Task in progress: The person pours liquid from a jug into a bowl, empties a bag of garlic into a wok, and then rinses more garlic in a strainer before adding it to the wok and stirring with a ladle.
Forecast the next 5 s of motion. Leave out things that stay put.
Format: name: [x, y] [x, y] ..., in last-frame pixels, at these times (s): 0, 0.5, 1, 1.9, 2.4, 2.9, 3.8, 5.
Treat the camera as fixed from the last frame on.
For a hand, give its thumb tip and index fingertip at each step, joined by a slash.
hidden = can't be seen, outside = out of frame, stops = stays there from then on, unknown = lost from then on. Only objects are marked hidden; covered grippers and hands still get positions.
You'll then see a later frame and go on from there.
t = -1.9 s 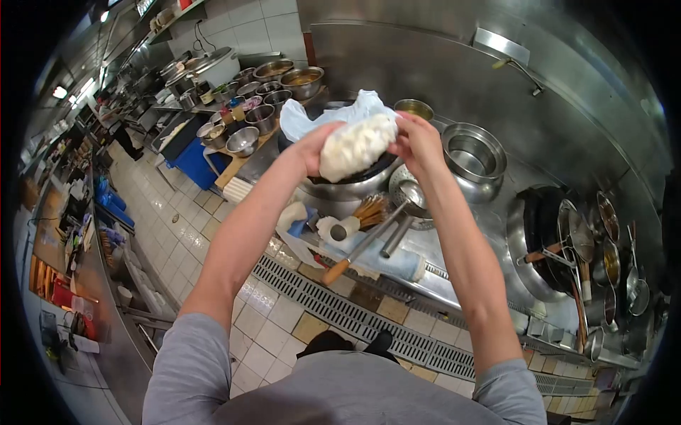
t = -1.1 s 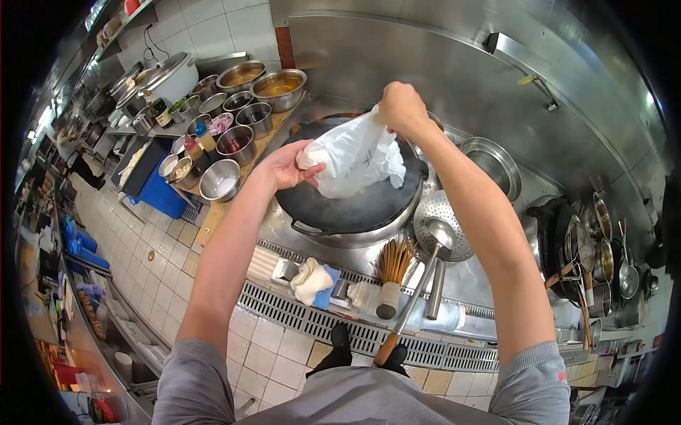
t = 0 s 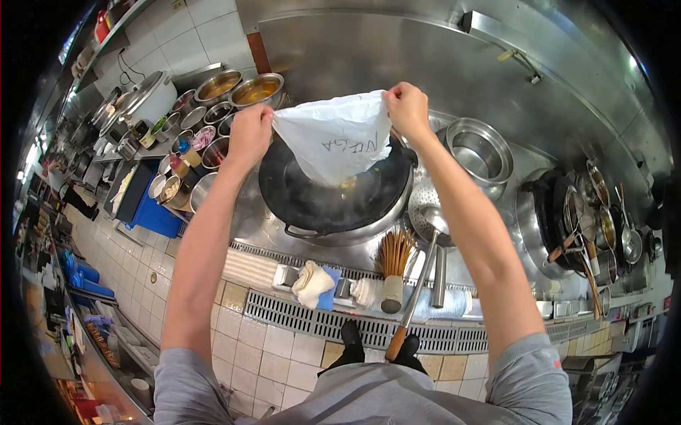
white plastic bag of garlic: [334, 136] [337, 122] [327, 126] [357, 120] [359, 132] [353, 107] [366, 154] outside
left hand: [270, 116]/[270, 117] [291, 63]/[294, 65] [311, 167]/[307, 161] [323, 159]/[323, 156] [317, 149]/[315, 146] [339, 166]/[344, 172] [320, 153]/[314, 148] outside
right hand: [385, 93]/[391, 98] [400, 80]/[405, 86] [330, 94]/[335, 90] [371, 94]/[371, 93] [391, 112]/[388, 102] [377, 80]/[373, 71] [412, 149]/[413, 135] outside

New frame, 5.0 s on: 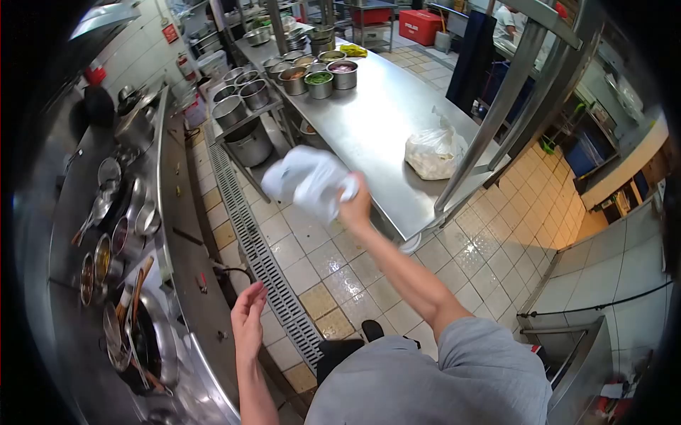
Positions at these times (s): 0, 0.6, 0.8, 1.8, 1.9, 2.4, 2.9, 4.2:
white plastic bag of garlic: [309, 182] [397, 96] stops
knotted white plastic bag of garlic: [434, 152] [434, 152] [428, 151] [385, 172] [385, 171] [389, 159] [386, 166] [393, 152]
left hand: [260, 299]/[258, 283] [242, 239]/[246, 231] [251, 233]/[253, 225] [370, 146]/[368, 148] [370, 147]/[370, 152] [366, 138]/[371, 140] [362, 140]/[367, 143] [382, 140]/[387, 128]
right hand: [340, 189]/[348, 176] [393, 104]/[417, 94] [435, 119]/[449, 112] [379, 142]/[380, 138] [379, 142]/[381, 136] [375, 142]/[375, 135] [392, 144]/[394, 141] [407, 83]/[404, 79]

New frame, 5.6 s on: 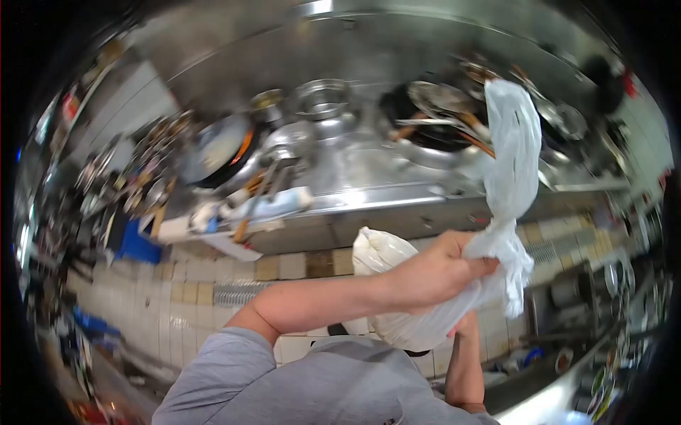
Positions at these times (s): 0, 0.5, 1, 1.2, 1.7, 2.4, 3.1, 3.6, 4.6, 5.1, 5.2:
knotted white plastic bag of garlic: [426, 303] [185, 205] [182, 155] [185, 146] [179, 139] [182, 137] [185, 133] [188, 131] [190, 140] [184, 126] [184, 125]
left hand: [495, 261]/[504, 267] [177, 139]/[187, 139] [190, 114]/[193, 117] [192, 117]/[194, 122] [192, 118]/[191, 130] [179, 126]/[180, 130] [179, 121]/[180, 123] [185, 122]/[186, 126] [183, 131]/[182, 130] [177, 116]/[178, 119] [176, 115]/[179, 118]
right hand: [435, 306]/[440, 265] [203, 205]/[198, 211] [198, 140]/[174, 153] [198, 130]/[178, 137] [189, 125]/[172, 130] [196, 127]/[178, 130] [195, 130]/[185, 129] [194, 120]/[184, 122] [178, 136]/[186, 145] [197, 125]/[207, 134] [204, 126]/[215, 130]

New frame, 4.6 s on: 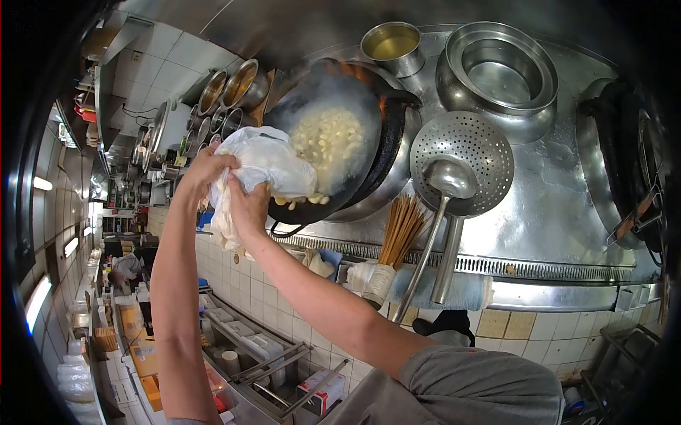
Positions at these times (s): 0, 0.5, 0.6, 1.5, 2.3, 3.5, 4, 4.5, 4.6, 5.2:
knotted white plastic bag of garlic: [259, 173] [236, 156] [235, 151] [230, 150] [238, 146] stops
left hand: [236, 164]/[236, 153] [209, 140]/[216, 139] [207, 138]/[217, 138] [190, 147]/[201, 141] [217, 146]/[224, 143] [209, 152]/[217, 143] [211, 148]/[219, 139] [213, 145]/[219, 136] [208, 144]/[216, 133] [206, 144]/[216, 130]
right hand: [230, 178]/[253, 177] [264, 151]/[294, 152] [282, 141]/[309, 136] [273, 119]/[273, 116] [251, 84]/[245, 80] [268, 96]/[269, 95] [281, 95]/[279, 94] [285, 90]/[282, 86] [285, 88]/[282, 84] [292, 108]/[290, 98]

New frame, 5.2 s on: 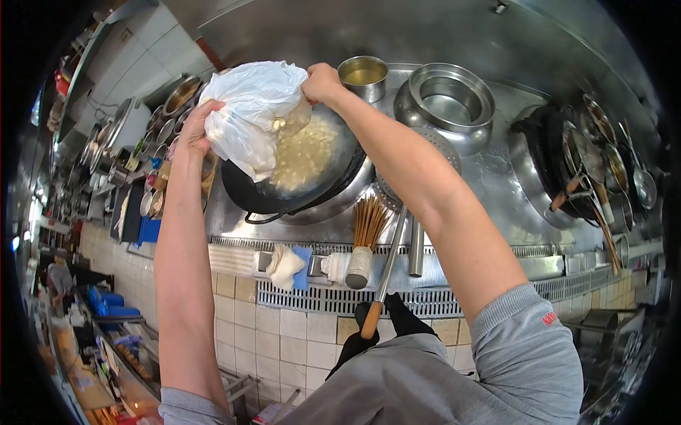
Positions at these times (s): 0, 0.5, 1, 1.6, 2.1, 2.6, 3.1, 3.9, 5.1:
knotted white plastic bag of garlic: [251, 113] [277, 106] [395, 107] [441, 147] [438, 142] [432, 131] [427, 159] [430, 154] [437, 156]
steel ladle with wooden handle: [393, 251] [393, 251] [393, 251] [393, 251] [389, 242] [429, 248] [502, 253] [508, 252] [508, 252]
left hand: [225, 103]/[232, 96] [243, 91]/[254, 81] [368, 78]/[376, 70] [434, 127]/[432, 125] [429, 119]/[431, 121] [419, 111]/[430, 114] [415, 132]/[424, 139] [428, 176]/[423, 177] [419, 151]/[404, 143]
right hand: [308, 94]/[305, 87] [347, 84]/[346, 84] [457, 113]/[455, 112] [431, 246]/[442, 234] [384, 311]/[407, 274] [441, 316]/[442, 298] [489, 308]/[492, 296] [464, 201]/[471, 185] [471, 136]/[470, 138]

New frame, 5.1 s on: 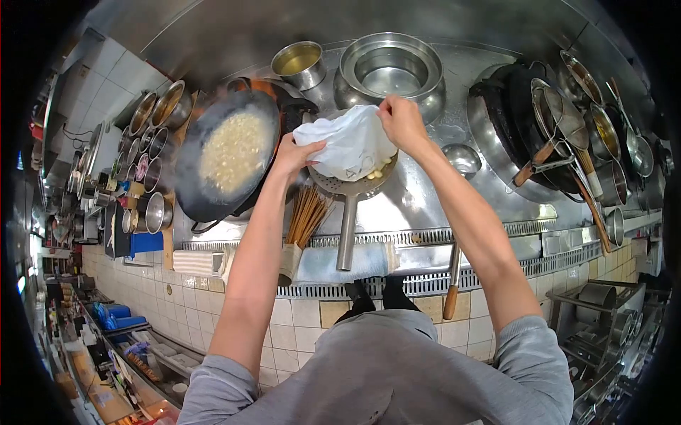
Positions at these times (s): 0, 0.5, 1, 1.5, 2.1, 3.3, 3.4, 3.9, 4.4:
knotted white plastic bag of garlic: [348, 142] [353, 133] [350, 112] [352, 125] [298, 97] [266, 227] [268, 224] [269, 223] [273, 226]
small clear plastic bag: hidden hidden hidden hidden [357, 142] [342, 132] [341, 127] [353, 152] [351, 160]
left hand: [326, 142]/[316, 133] [319, 98]/[316, 97] [299, 48]/[293, 56] [335, 82]/[319, 51] [243, 47]/[253, 38] [212, 223]/[225, 204] [215, 220]/[228, 202] [221, 216]/[236, 200] [236, 229]/[244, 207]
right hand: [383, 114]/[384, 115] [386, 95]/[389, 97] [369, 50]/[373, 49] [321, 36]/[319, 39] [358, 113]/[354, 104] [349, 122]/[341, 117] [348, 116]/[339, 110] [366, 146]/[373, 141] [337, 148]/[337, 146]

